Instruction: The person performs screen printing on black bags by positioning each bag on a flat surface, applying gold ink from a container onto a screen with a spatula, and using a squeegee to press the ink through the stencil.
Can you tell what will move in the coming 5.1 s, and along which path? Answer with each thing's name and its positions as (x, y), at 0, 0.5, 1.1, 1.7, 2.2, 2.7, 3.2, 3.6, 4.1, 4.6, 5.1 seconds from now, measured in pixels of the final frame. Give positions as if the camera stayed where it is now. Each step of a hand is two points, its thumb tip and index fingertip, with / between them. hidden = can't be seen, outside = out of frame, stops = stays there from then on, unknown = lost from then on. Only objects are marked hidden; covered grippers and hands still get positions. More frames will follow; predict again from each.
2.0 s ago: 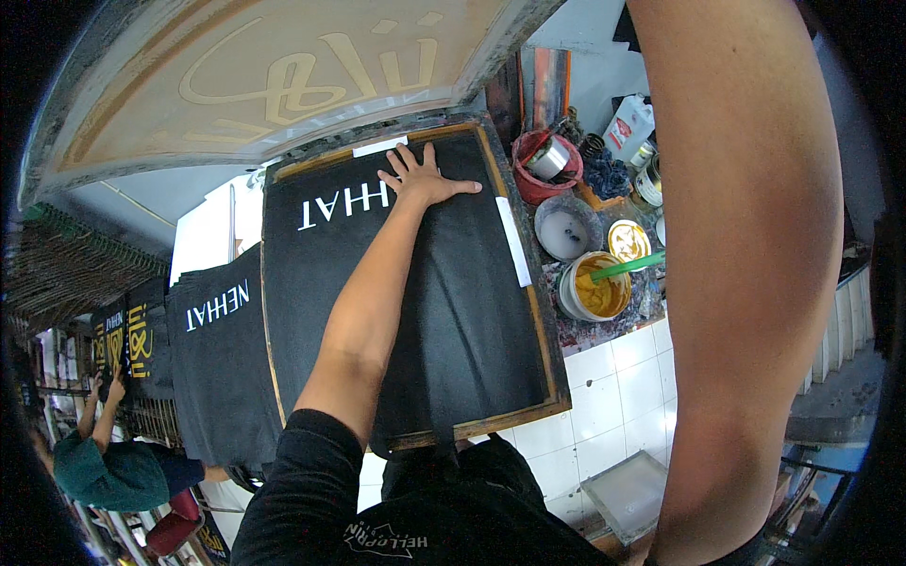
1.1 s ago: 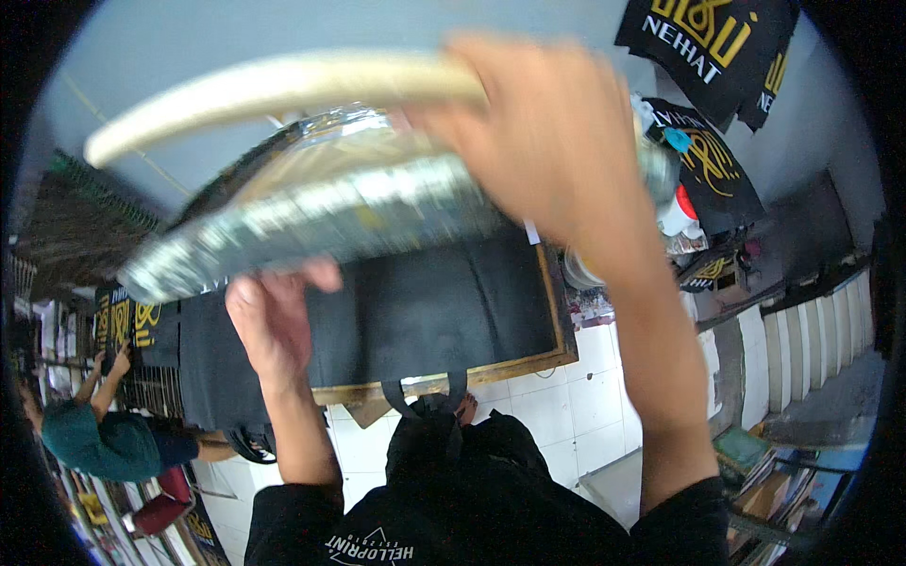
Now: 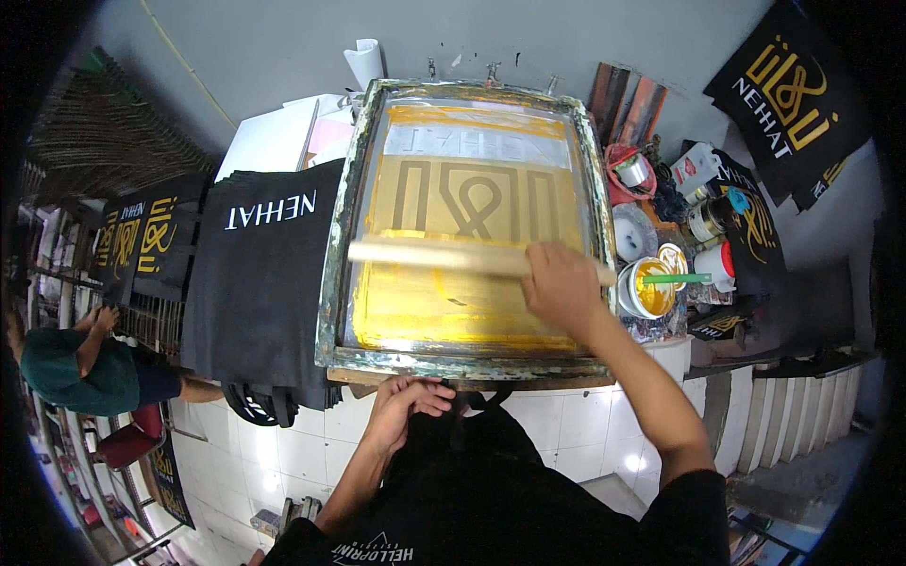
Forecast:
wooden squeegee: (478, 260) (474, 109) (479, 99) stops
white tub of gold ink: (648, 287) (648, 287) (648, 287) (648, 287) (630, 283) (661, 270) (538, 311) (462, 325) (435, 296) (452, 262) (489, 222)
green spatula: (674, 279) (674, 279) (674, 279) (674, 279) (659, 271) (690, 242) (582, 238) (516, 290) (523, 300) (525, 273) (604, 176)
left hand: (426, 389)/(439, 382) (418, 389)/(446, 386) (402, 336)/(423, 345) (581, 370)/(587, 372) (625, 356)/(621, 356) (634, 353)/(616, 296) (549, 397)/(499, 252) (442, 394)/(420, 256) (413, 345)/(396, 234) (450, 313)/(407, 203) (503, 260)/(469, 167)
right hand: (534, 273)/(537, 261) (517, 128)/(528, 110) (510, 106)/(518, 83) (717, 298)/(715, 295) (606, 305)/(635, 285) (636, 285)/(661, 257) (556, 396)/(560, 307) (529, 302)/(526, 271) (534, 303)/(534, 299) (592, 264)/(579, 265) (665, 200)/(650, 195)

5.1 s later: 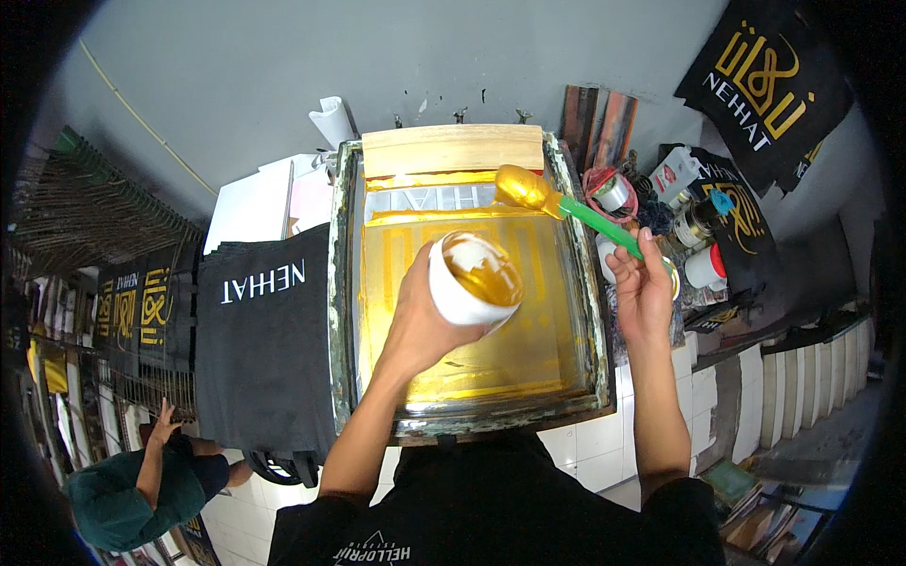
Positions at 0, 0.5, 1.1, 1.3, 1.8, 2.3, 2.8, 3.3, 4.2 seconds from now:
white tub of gold ink: (476, 280) (366, 314) (443, 310) (425, 311) (414, 281) (392, 332) (318, 356) (426, 321) (537, 339)
green spatula: (583, 215) (457, 244) (517, 301) (496, 307) (499, 266) (513, 212) (395, 251) (567, 307) (509, 260)
left hand: (492, 326)/(448, 238) (391, 359)/(306, 292) (449, 353)/(398, 278) (438, 353)/(374, 285) (437, 328)/(356, 256) (421, 372)/(341, 307) (360, 398)/(269, 347) (438, 369)/(367, 290) (575, 385)/(483, 331)
right hand: (646, 236)/(631, 232) (468, 301)/(450, 281) (541, 318)/(534, 311) (525, 297)/(513, 297) (557, 263)/(543, 260) (526, 231)/(526, 221) (420, 299)/(399, 286) (610, 321)/(605, 301) (570, 426)/(589, 329)

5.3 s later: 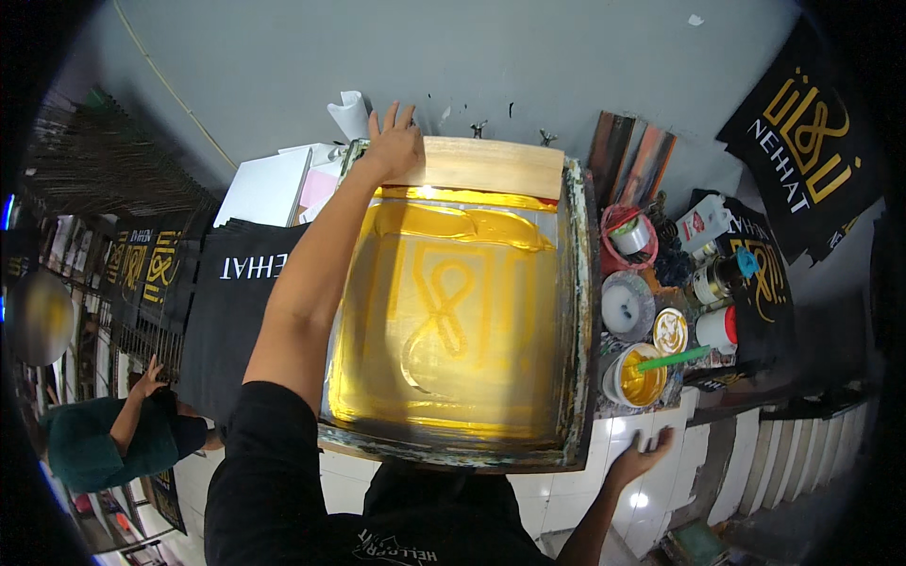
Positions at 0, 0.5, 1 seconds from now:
wooden squeegee: (474, 168) (452, 180) (440, 245)
left hand: (414, 153)/(412, 131) (399, 189)/(388, 173) (385, 252)/(374, 233)
right hand: (638, 423)/(673, 417) (496, 201)/(527, 178) (487, 267)/(528, 249)

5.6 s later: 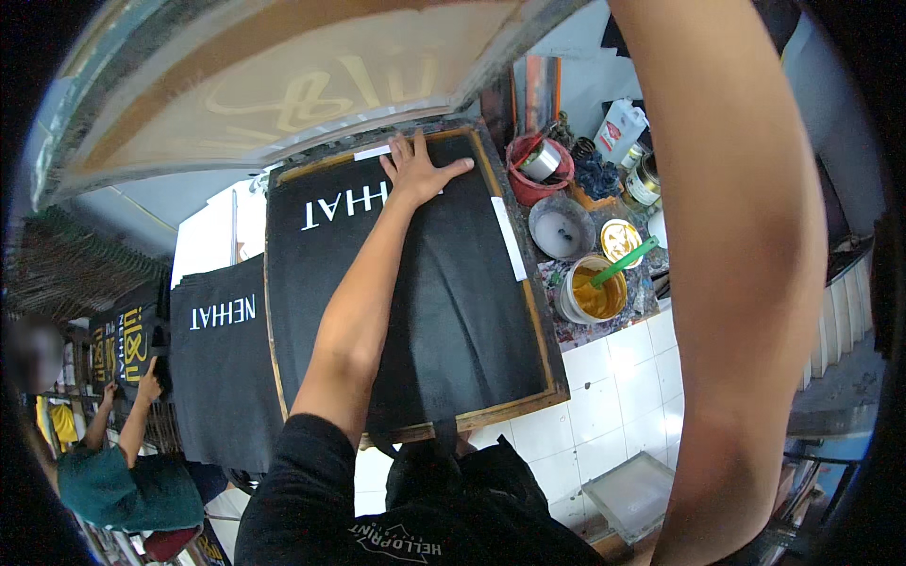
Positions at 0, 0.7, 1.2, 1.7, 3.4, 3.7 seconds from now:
screen printing frame: hidden (368, 284) (374, 285) (359, 278) (300, 306) (226, 256)
wooden squeegee: hidden (385, 374) (372, 259) (364, 172) (347, 390) (200, 124)
black NEHHAT tote bag: (418, 290) hidden hidden hidden hidden (67, 430)
left hand: (477, 168)/(416, 131) (359, 432)/(373, 428) (366, 440)/(381, 433) (331, 359)/(339, 341) (300, 440)/(179, 435) (253, 306)/(229, 297)

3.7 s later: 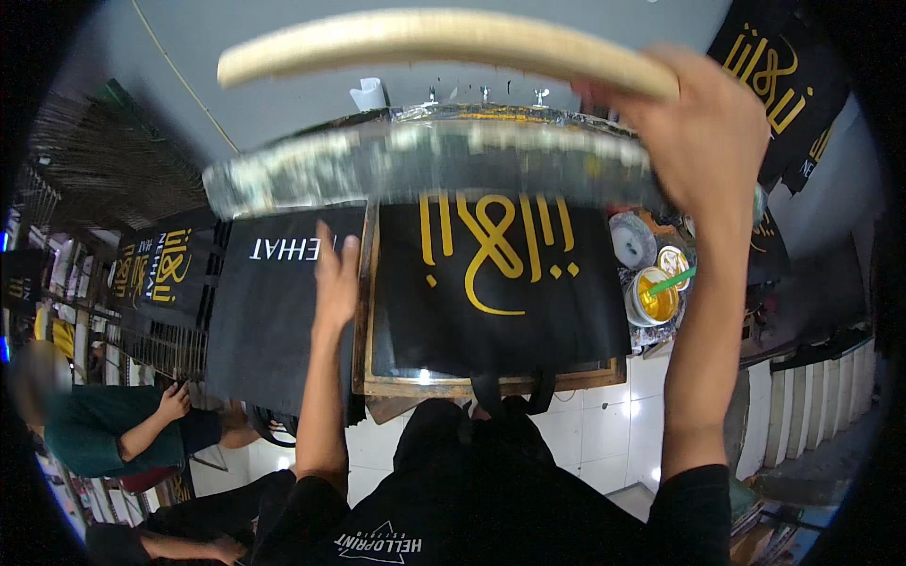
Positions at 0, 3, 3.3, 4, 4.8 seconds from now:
screen printing frame: (439, 156) hidden hidden (481, 246) (482, 254)
wooden squeegee: (460, 42) hidden hidden (489, 345) (474, 154)
black NEHHAT tote bag: (276, 314) (495, 272) (515, 257) stops
left hand: (357, 240)/(321, 231) (568, 193)/(520, 146) (555, 136)/(525, 116) (440, 389)/(448, 393) (428, 321)/(437, 314)

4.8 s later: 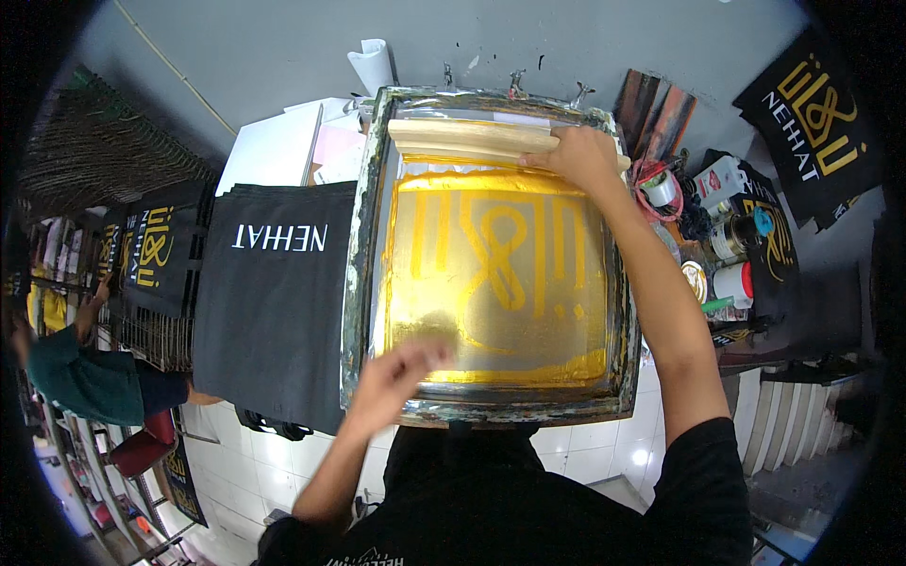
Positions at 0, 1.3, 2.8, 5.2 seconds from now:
screen printing frame: (493, 262) (493, 262) hidden (503, 26)
wooden squeegee: (495, 141) (495, 383) hidden hidden
black NEHHAT tote bag: (272, 304) (272, 304) (272, 304) (518, 275)
left hand: (431, 359)/(442, 346) (404, 409)/(365, 349) (336, 311)/(313, 279) (622, 173)/(573, 115)
right hand: (524, 165)/(558, 140) (547, 393)/(556, 377) unknown

